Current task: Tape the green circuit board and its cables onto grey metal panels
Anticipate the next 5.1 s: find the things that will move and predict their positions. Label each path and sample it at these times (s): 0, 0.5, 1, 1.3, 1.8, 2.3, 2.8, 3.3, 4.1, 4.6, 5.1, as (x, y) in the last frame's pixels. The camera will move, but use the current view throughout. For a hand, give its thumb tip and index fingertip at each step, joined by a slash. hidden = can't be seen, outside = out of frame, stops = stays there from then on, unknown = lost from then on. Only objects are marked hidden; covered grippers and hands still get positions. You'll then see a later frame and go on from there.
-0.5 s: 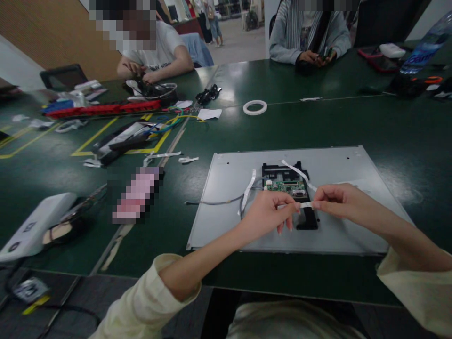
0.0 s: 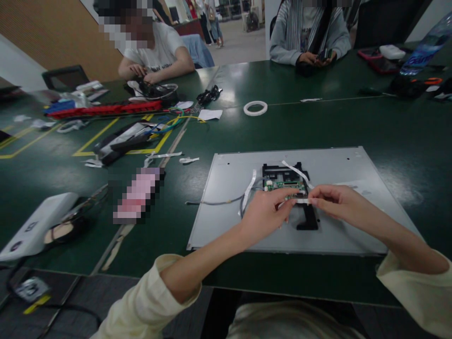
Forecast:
white tape strip: (302, 201) (304, 205) (311, 210) (311, 213) (310, 215) (303, 218) stops
white tape strip: (248, 191) (248, 191) (248, 191) (248, 191) (248, 191) (248, 191) (244, 198) (239, 207) (258, 216) (273, 216) (273, 205)
left hand: (295, 202)/(300, 201) (297, 207)/(297, 212) (301, 212)/(295, 217) (298, 214)/(294, 219) (301, 215)/(293, 216) (282, 208)/(275, 212) (253, 177)/(254, 174) (256, 172)/(253, 169) (265, 214)/(262, 195) (285, 234)/(291, 223) (283, 225)/(284, 220)
right hand: (311, 202)/(309, 207) (315, 205)/(317, 211) (321, 208)/(325, 218) (319, 210)/(320, 215) (323, 208)/(328, 206) (333, 197)/(338, 198) (306, 213)/(295, 194) (297, 226)/(281, 205) (305, 222)/(292, 217) (311, 218)/(295, 214) (320, 221)/(302, 190)

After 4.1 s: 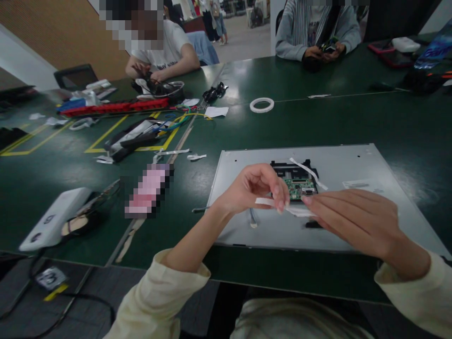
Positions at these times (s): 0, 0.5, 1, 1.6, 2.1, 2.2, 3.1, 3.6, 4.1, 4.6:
white tape strip: (282, 206) (297, 210) (305, 200) (304, 189) (307, 191) (306, 189) (300, 183) (294, 191) (287, 169) (181, 151)
left hand: (279, 208)/(273, 190) (298, 229)/(305, 218) (297, 219)/(298, 214) (299, 204)/(309, 201) (299, 203)/(311, 198) (300, 204)/(311, 193) (293, 184)/(294, 189) (302, 210)/(315, 197) (269, 161)/(270, 156) (187, 153)/(178, 146)
right hand: (318, 217)/(305, 212) (324, 213)/(308, 210) (334, 217)/(319, 184) (313, 203)/(306, 190) (314, 203)/(309, 189) (315, 199)/(309, 189) (313, 189)/(304, 183) (313, 190)/(310, 188) (315, 187)/(305, 191) (315, 186)/(305, 195)

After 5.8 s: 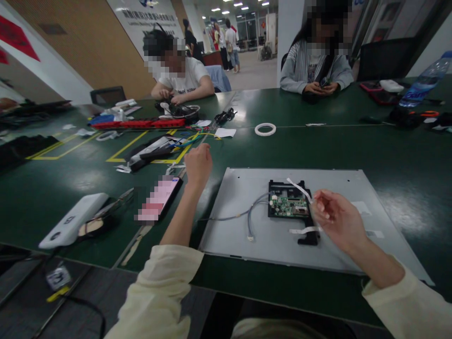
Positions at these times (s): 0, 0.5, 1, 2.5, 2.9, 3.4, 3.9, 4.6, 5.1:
roll of white tape: (265, 129) (265, 129) (266, 125) (290, 165) (307, 202) (302, 211) (296, 201) (315, 187) (312, 195)
left hand: (209, 151)/(212, 148) (268, 142)/(271, 130) (267, 138)/(265, 130) (289, 164)/(285, 168) (295, 202)/(295, 205) (291, 218)/(295, 213) (296, 221)/(298, 186) (287, 194)/(290, 193) (288, 196)/(287, 193)
right hand: (324, 193)/(318, 199) (339, 182)/(336, 183) (338, 178)/(337, 179) (328, 186)/(323, 176) (315, 207)/(307, 203) (316, 212)/(306, 211) (309, 220)/(304, 217) (309, 206)/(309, 202) (303, 211)/(305, 207)

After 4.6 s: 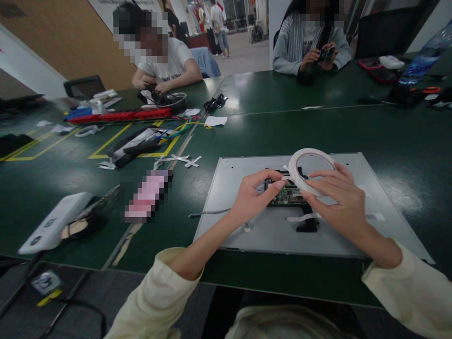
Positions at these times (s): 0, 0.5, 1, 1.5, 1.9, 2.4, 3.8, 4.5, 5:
roll of white tape: (313, 172) (309, 181) (305, 187) (302, 185) (304, 183) (304, 176) (307, 171) (322, 162) (309, 167)
left hand: (281, 182)/(285, 181) (283, 184)/(282, 181) (279, 183)/(277, 185) (276, 181)/(277, 170) (277, 181)/(279, 181) (274, 177)/(276, 179) (264, 170)/(265, 173) (264, 172)/(264, 170) (285, 192)/(287, 178)
right hand: (305, 193)/(306, 189) (299, 199)/(301, 195) (296, 202)/(296, 196) (299, 200)/(296, 195) (300, 199)/(295, 192) (303, 190)/(297, 178) (309, 179)/(306, 172) (314, 178)/(309, 168) (303, 190)/(296, 179)

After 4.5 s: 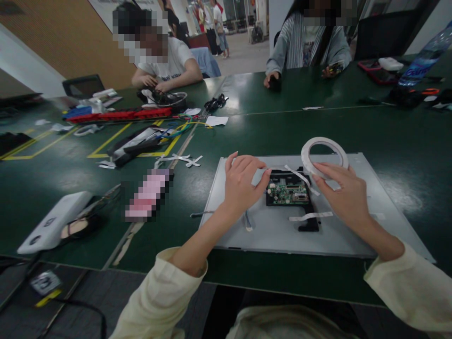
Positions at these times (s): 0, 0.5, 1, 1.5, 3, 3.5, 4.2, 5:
roll of white tape: (324, 161) (312, 166) (308, 167) (305, 169) (301, 171) (301, 170) (321, 158) (313, 150)
left hand: (267, 171)/(266, 169) (287, 191)/(290, 177) (289, 194)/(291, 191) (289, 196)/(286, 200) (289, 199)/(288, 209) (292, 196)/(292, 207) (274, 175)/(276, 186) (268, 170)/(272, 177)
right hand: (316, 178)/(311, 167) (306, 189)/(298, 178) (302, 192)/(293, 181) (299, 194)/(288, 184) (299, 199)/(289, 190) (300, 198)/(293, 187) (319, 179)/(314, 166) (307, 156)/(301, 153)

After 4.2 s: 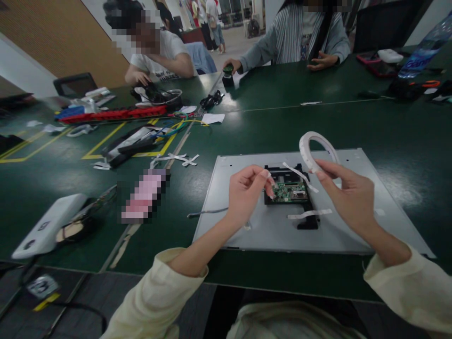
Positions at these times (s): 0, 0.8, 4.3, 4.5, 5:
roll of white tape: (319, 155) (311, 147) (292, 130) stops
white tape strip: (269, 179) (264, 172) (264, 168) (263, 169) (276, 176)
left hand: (271, 173)/(273, 185) (265, 169)/(269, 176) (271, 171)/(268, 163) (271, 173)/(268, 163) (286, 190)/(279, 162)
right hand: (318, 177)/(312, 164) (305, 154)/(299, 150) (245, 282)/(204, 326) (290, 185)/(277, 186) (287, 180)/(286, 162)

